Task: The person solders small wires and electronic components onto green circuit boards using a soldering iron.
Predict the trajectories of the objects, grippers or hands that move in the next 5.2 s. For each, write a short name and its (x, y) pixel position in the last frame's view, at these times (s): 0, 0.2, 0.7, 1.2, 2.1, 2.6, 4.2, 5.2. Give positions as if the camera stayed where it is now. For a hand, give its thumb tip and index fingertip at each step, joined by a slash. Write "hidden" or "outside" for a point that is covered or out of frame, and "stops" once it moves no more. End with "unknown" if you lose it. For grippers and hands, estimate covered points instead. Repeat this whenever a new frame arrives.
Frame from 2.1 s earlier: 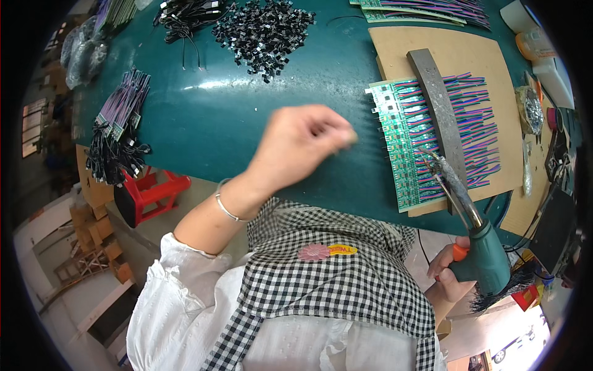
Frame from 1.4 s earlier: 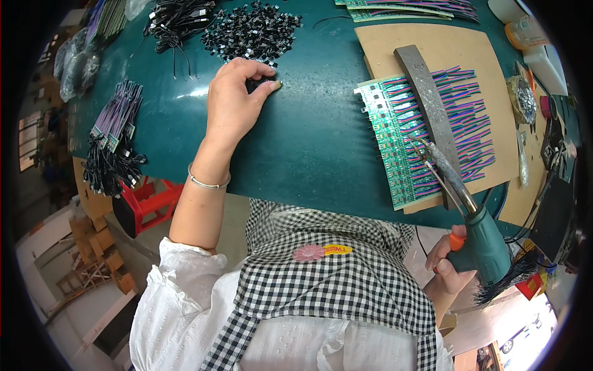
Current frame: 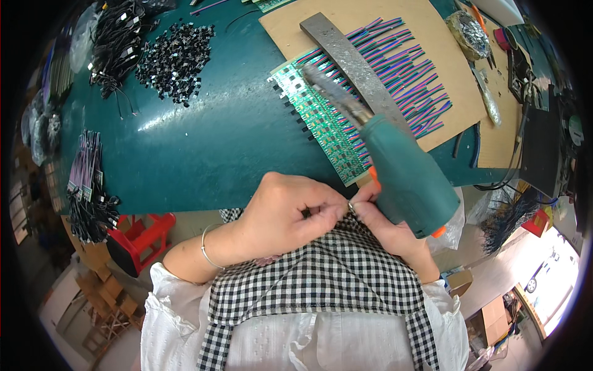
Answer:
green soldering gun: (382, 137) (427, 153) (432, 199) (432, 199) (428, 199) (449, 202) (431, 197) (442, 194)
small black electronic component: (351, 206) (323, 154) (322, 145) stops
left hand: (339, 212)/(338, 208) (314, 152)/(319, 158) (319, 143)/(315, 157) (316, 143)/(319, 152) stops
right hand: (360, 207)/(368, 163) (381, 215)/(402, 162) (404, 246)/(417, 202) (405, 246)/(418, 207) (400, 241)/(415, 222) (418, 247)/(428, 213) (406, 244)/(416, 205) (415, 244)/(421, 199)

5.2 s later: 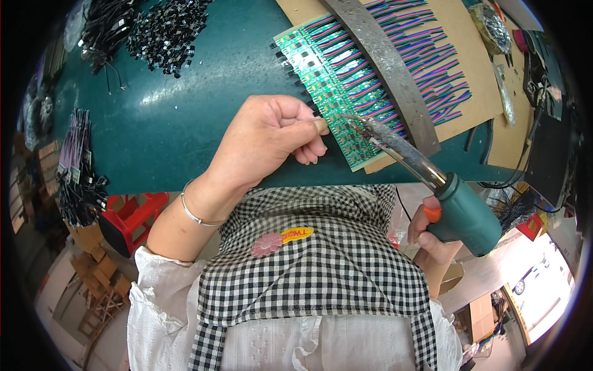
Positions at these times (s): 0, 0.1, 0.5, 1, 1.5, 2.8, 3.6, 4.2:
green soldering gun: (452, 190) (473, 190) (554, 147) (554, 155) (489, 152) (430, 118) (457, 171) (447, 201)
small black electronic component: (327, 123) (329, 122) (317, 130) hidden hidden hidden hidden hidden
small black electronic component: hidden hidden hidden hidden (200, 59) (364, 214) (333, 137) (333, 135)
left hand: (322, 121)/(323, 133) (324, 120)/(325, 132) (315, 123)/(314, 137) (242, 96)/(246, 89) (193, 65)/(186, 62) (360, 223)/(369, 215) (326, 136)/(329, 146) (326, 130)/(327, 145)
right hand: (420, 240)/(430, 193) (433, 240)/(444, 188) (519, 166)/(531, 134) (508, 189)/(530, 162) (434, 211)/(461, 159) (372, 217)/(401, 146) (406, 230)/(432, 175) (412, 249)/(429, 203)

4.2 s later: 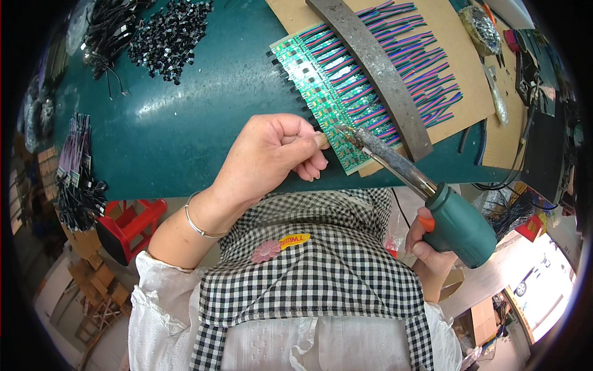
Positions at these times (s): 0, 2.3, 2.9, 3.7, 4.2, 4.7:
green soldering gun: (443, 202) (436, 210) (461, 202) (462, 195) (405, 117) (388, 128)
small black electronic component: hidden hidden hidden (180, 82) (360, 204) (355, 210)
left hand: (322, 135)/(323, 149) (323, 136)/(325, 149) (327, 139)/(328, 151) (183, 85)/(177, 85) (351, 204)/(356, 195) (348, 217)/(348, 206)
right hand: (410, 251)/(425, 205) (409, 248)/(419, 216) (428, 248)/(438, 201) (429, 244)/(439, 194) (366, 207)/(380, 170) (361, 209)/(376, 155)

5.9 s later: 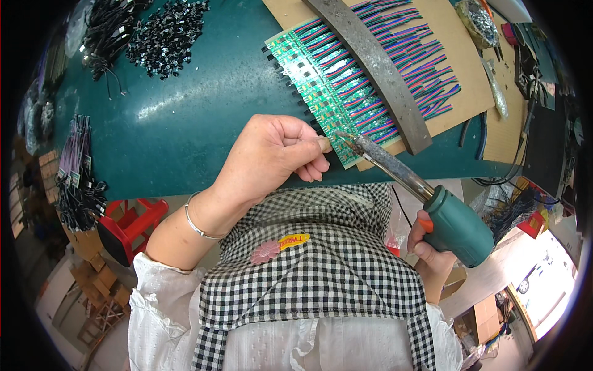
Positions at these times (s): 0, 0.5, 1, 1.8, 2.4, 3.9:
green soldering gun: (441, 203) (440, 202) (437, 201) (447, 208) (464, 198) (411, 144)
left hand: (327, 141)/(325, 152) (326, 140)/(326, 151) (326, 140)/(326, 152) (326, 139)/(326, 152) (331, 145)/(332, 154) (362, 230)/(356, 213)
right hand: (411, 252)/(425, 207) (412, 250)/(426, 207) (410, 245)/(422, 211) (412, 247)/(425, 216) (433, 247)/(442, 197) (364, 218)/(378, 163)

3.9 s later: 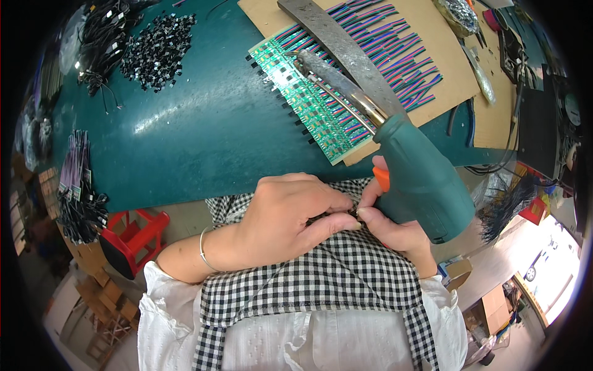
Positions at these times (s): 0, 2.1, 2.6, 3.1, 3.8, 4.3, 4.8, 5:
green soldering gun: (397, 135) (432, 203) (443, 199) (434, 202) (460, 189) (462, 177) (456, 174) (447, 166)
small black electronic component: (356, 214) (321, 149) (321, 149) (321, 149) (324, 148) hidden hidden hidden
small black electronic component: hidden hidden hidden hidden hidden hidden (185, 88) (275, 142)
left hand: (354, 223)/(346, 207) (316, 146)/(316, 159) unknown
right hand: (356, 212)/(364, 157) (406, 241)/(420, 210) (419, 245)/(426, 206) (413, 242)/(423, 206) (435, 242)/(438, 192) (437, 231)/(440, 183) (426, 230)/(428, 179) (414, 229)/(416, 172)

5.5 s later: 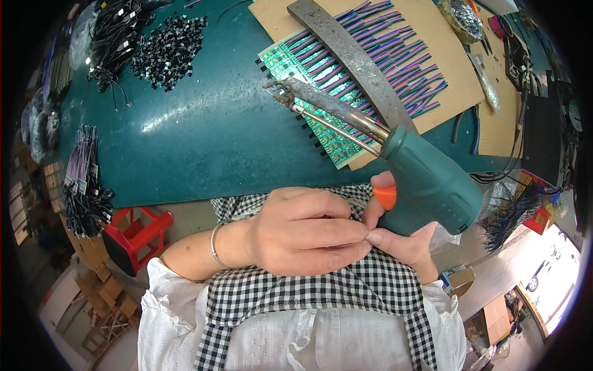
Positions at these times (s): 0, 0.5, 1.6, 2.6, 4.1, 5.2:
green soldering gun: (402, 148) (411, 134) (444, 211) (436, 212) (476, 194) (523, 117)
small black electronic component: (368, 237) (360, 225) (333, 162) (334, 161) (330, 157) hidden
left hand: (353, 243)/(365, 246) (353, 229)/(356, 220) (329, 160)/(328, 171) (329, 159)/(330, 170) (327, 153)/(325, 167) (265, 136)/(271, 135)
right hand: (368, 238)/(378, 172) (365, 226)/(384, 162) (418, 256)/(425, 217) (416, 245)/(421, 235) (442, 242)/(448, 197) (485, 148)/(499, 124)

